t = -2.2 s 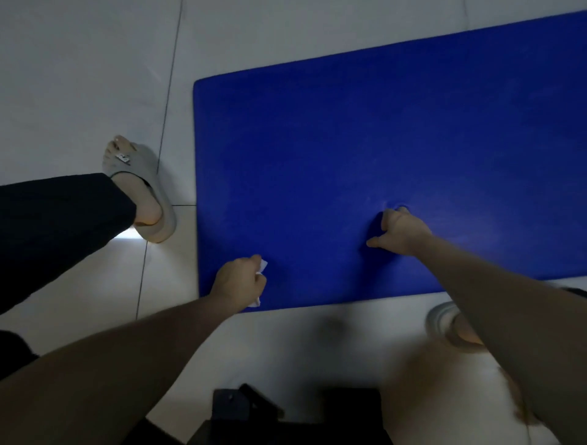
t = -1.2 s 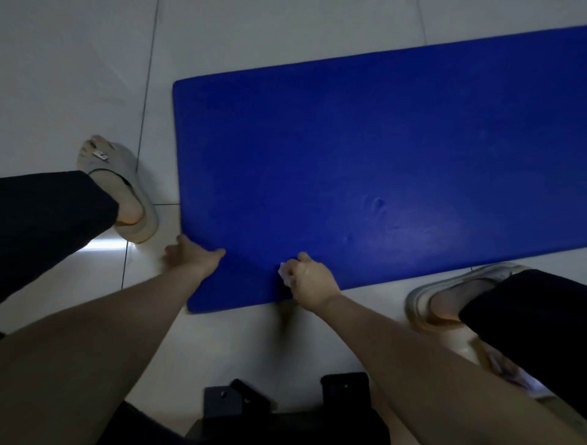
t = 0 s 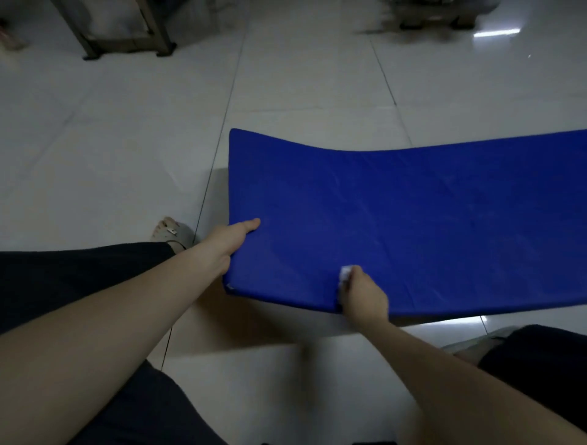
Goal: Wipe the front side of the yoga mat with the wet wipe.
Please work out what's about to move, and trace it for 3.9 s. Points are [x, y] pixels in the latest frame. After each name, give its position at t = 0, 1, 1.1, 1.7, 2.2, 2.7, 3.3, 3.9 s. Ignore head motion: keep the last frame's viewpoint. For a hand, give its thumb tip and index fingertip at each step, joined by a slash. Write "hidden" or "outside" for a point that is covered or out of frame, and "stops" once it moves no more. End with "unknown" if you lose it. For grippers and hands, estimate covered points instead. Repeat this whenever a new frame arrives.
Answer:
blue yoga mat: [422, 229] [479, 207] [471, 199] [411, 181] [405, 177] [406, 175] [408, 182] [419, 181]
white wet wipe: [345, 277] [319, 204] [309, 190] [230, 202] [257, 150] [224, 211] [266, 170] [269, 168]
left hand: [264, 222]/[258, 232] [270, 149]/[269, 160] [271, 147]/[272, 157] [259, 148]/[265, 155] [262, 142]/[260, 141] [267, 132]/[273, 146] [260, 137]/[264, 145] [260, 141]/[263, 147]
right hand: [344, 273]/[350, 279] [327, 204]/[324, 217] [320, 187]/[313, 197] [250, 208]/[232, 199] [269, 154]/[267, 152] [250, 215]/[241, 209] [263, 174]/[273, 179] [270, 179]/[276, 173]

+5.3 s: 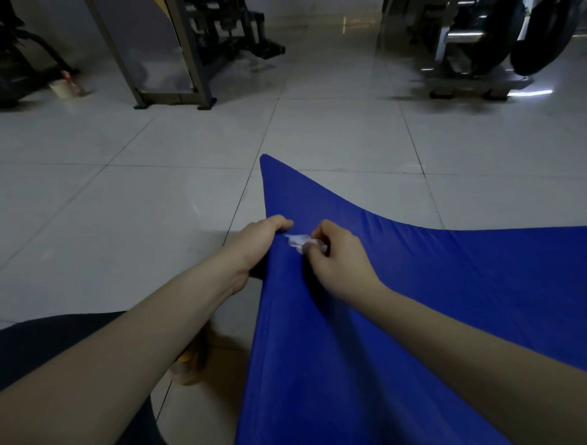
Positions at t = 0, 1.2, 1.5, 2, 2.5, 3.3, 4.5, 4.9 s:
blue yoga mat: [440, 298] [440, 304] [437, 315] [442, 299] [451, 283] [455, 278] [489, 264] [504, 235]
white wet wipe: [301, 242] [312, 242] [273, 307] [299, 231] [327, 206] [335, 209] [299, 169] [362, 152]
left hand: [291, 224]/[295, 237] [294, 226]/[300, 226] [290, 219]/[297, 237] [293, 205]/[305, 223] [299, 201]/[314, 221] [295, 196]/[311, 209] [317, 138]/[318, 170] [312, 126]/[329, 142]
right hand: [310, 241]/[316, 249] [318, 241]/[326, 247] [263, 302]/[265, 300] [310, 230]/[314, 236] [336, 206]/[337, 210] [343, 210]/[344, 214] [297, 175]/[304, 187] [362, 146]/[363, 160]

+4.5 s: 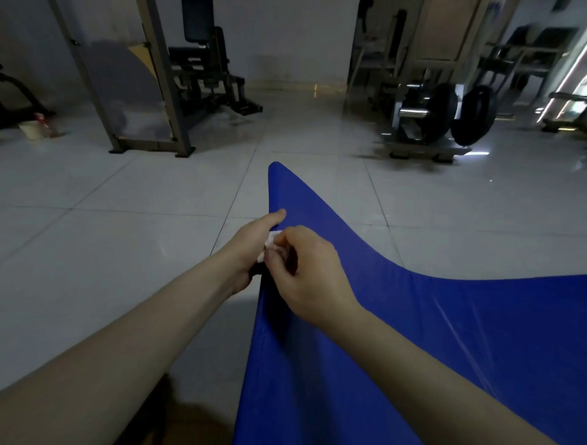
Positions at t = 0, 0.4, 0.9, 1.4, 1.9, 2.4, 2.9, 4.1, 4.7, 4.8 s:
blue yoga mat: [440, 335] [451, 305] [444, 317] [441, 314] [426, 292] [428, 285] [408, 293] [371, 305] [379, 313] [379, 307]
white wet wipe: [271, 243] [329, 220] [299, 222] [278, 216] [304, 195] [321, 198] [270, 238] [306, 176] [296, 189] [302, 169]
left hand: [288, 213]/[289, 243] [284, 200]/[299, 213] [275, 198]/[292, 215] [284, 201]/[296, 212] [283, 194]/[297, 197] [276, 197]/[293, 204] [275, 201]/[291, 200] [278, 206]/[292, 200] [279, 204]/[296, 203] [280, 205]/[296, 203]
right hand: [270, 248]/[276, 261] [329, 214]/[330, 227] [300, 226]/[305, 235] [274, 225]/[279, 230] [305, 191]/[305, 203] [322, 200]/[325, 206] [278, 251]/[286, 250] [311, 184]/[311, 188] [296, 192]/[303, 203] [309, 176]/[308, 181]

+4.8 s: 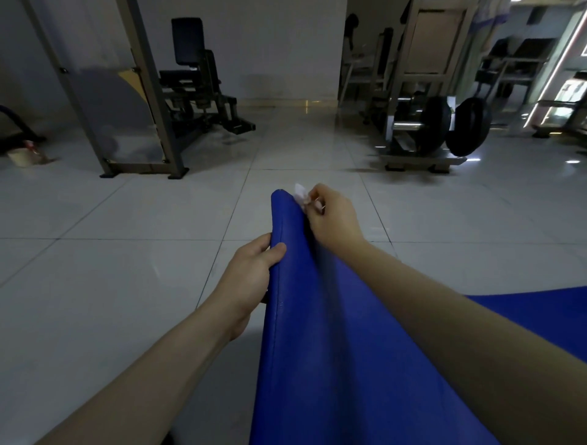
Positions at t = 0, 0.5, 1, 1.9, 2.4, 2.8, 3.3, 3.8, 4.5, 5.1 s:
blue yoga mat: [404, 362] [460, 356] [404, 380] [406, 385] [392, 374] [387, 361] [392, 363] [393, 380] [394, 393] [396, 392]
white wet wipe: [303, 195] [300, 281] [291, 191] [282, 215] [279, 235] [278, 188] [287, 194] [282, 222] [288, 233] [299, 247]
left hand: [281, 242]/[299, 238] [279, 232]/[297, 235] [292, 241]/[307, 227] [284, 247]/[302, 233] [281, 242]/[299, 234] [284, 248]/[299, 229] [286, 250]/[295, 226] [284, 253]/[297, 229] [275, 221]/[303, 234] [290, 216]/[324, 231]
right hand: [310, 202]/[310, 209] [304, 287]/[309, 299] [301, 191]/[296, 194] [284, 209]/[284, 213] [277, 230]/[280, 242] [279, 187]/[280, 187] [286, 187]/[286, 186] [283, 212]/[286, 213] [281, 227]/[279, 233] [300, 246]/[295, 247]

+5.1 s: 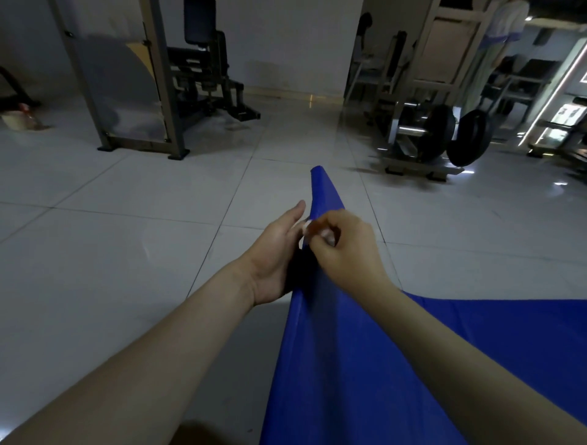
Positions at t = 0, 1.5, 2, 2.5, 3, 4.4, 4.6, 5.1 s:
blue yoga mat: [394, 372] [427, 338] [433, 342] [431, 344] [432, 347] [434, 343] [419, 352] [417, 355]
white wet wipe: [312, 233] [299, 269] [309, 276] [298, 289] [290, 296] [304, 277] [275, 349] [273, 356]
left hand: [307, 202]/[337, 220] [300, 242]/[320, 254] [306, 238]/[317, 265] [304, 248]/[309, 258] [304, 237]/[310, 257] [311, 257]/[315, 275] [298, 248]/[304, 260] [303, 265]/[303, 274]
right hand: [312, 232]/[308, 232] [296, 270]/[292, 269] [301, 276]/[293, 271] [291, 290]/[282, 287] [288, 302]/[281, 298] [304, 279]/[299, 278] [260, 351]/[255, 353] [256, 361]/[249, 361]

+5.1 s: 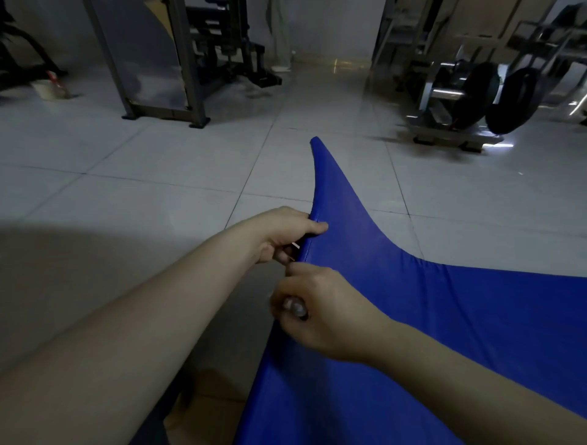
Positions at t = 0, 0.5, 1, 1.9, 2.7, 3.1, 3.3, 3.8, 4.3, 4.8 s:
blue yoga mat: [440, 317] [439, 315] [451, 315] [443, 314] [448, 307] [447, 322] [446, 318] [450, 316] [450, 321] [453, 331]
white wet wipe: [293, 306] [284, 304] [308, 280] [297, 298] [310, 260] [284, 310] [310, 268] [304, 266] [302, 272] [255, 307]
left hand: [325, 225]/[324, 234] [322, 214]/[317, 220] [327, 228]/[332, 232] [321, 226]/[324, 232] [327, 231]/[329, 236] [325, 226]/[331, 217] [325, 240]/[339, 220] [323, 243]/[326, 243] [328, 249]/[329, 247] [310, 231]/[309, 234]
right hand: [277, 310]/[270, 310] [274, 303]/[269, 307] [294, 274]/[288, 280] [279, 297]/[284, 306] [307, 257]/[304, 259] [265, 309]/[261, 305] [299, 261]/[305, 269] [304, 262]/[304, 264] [290, 267]/[294, 268] [241, 301]/[240, 305]

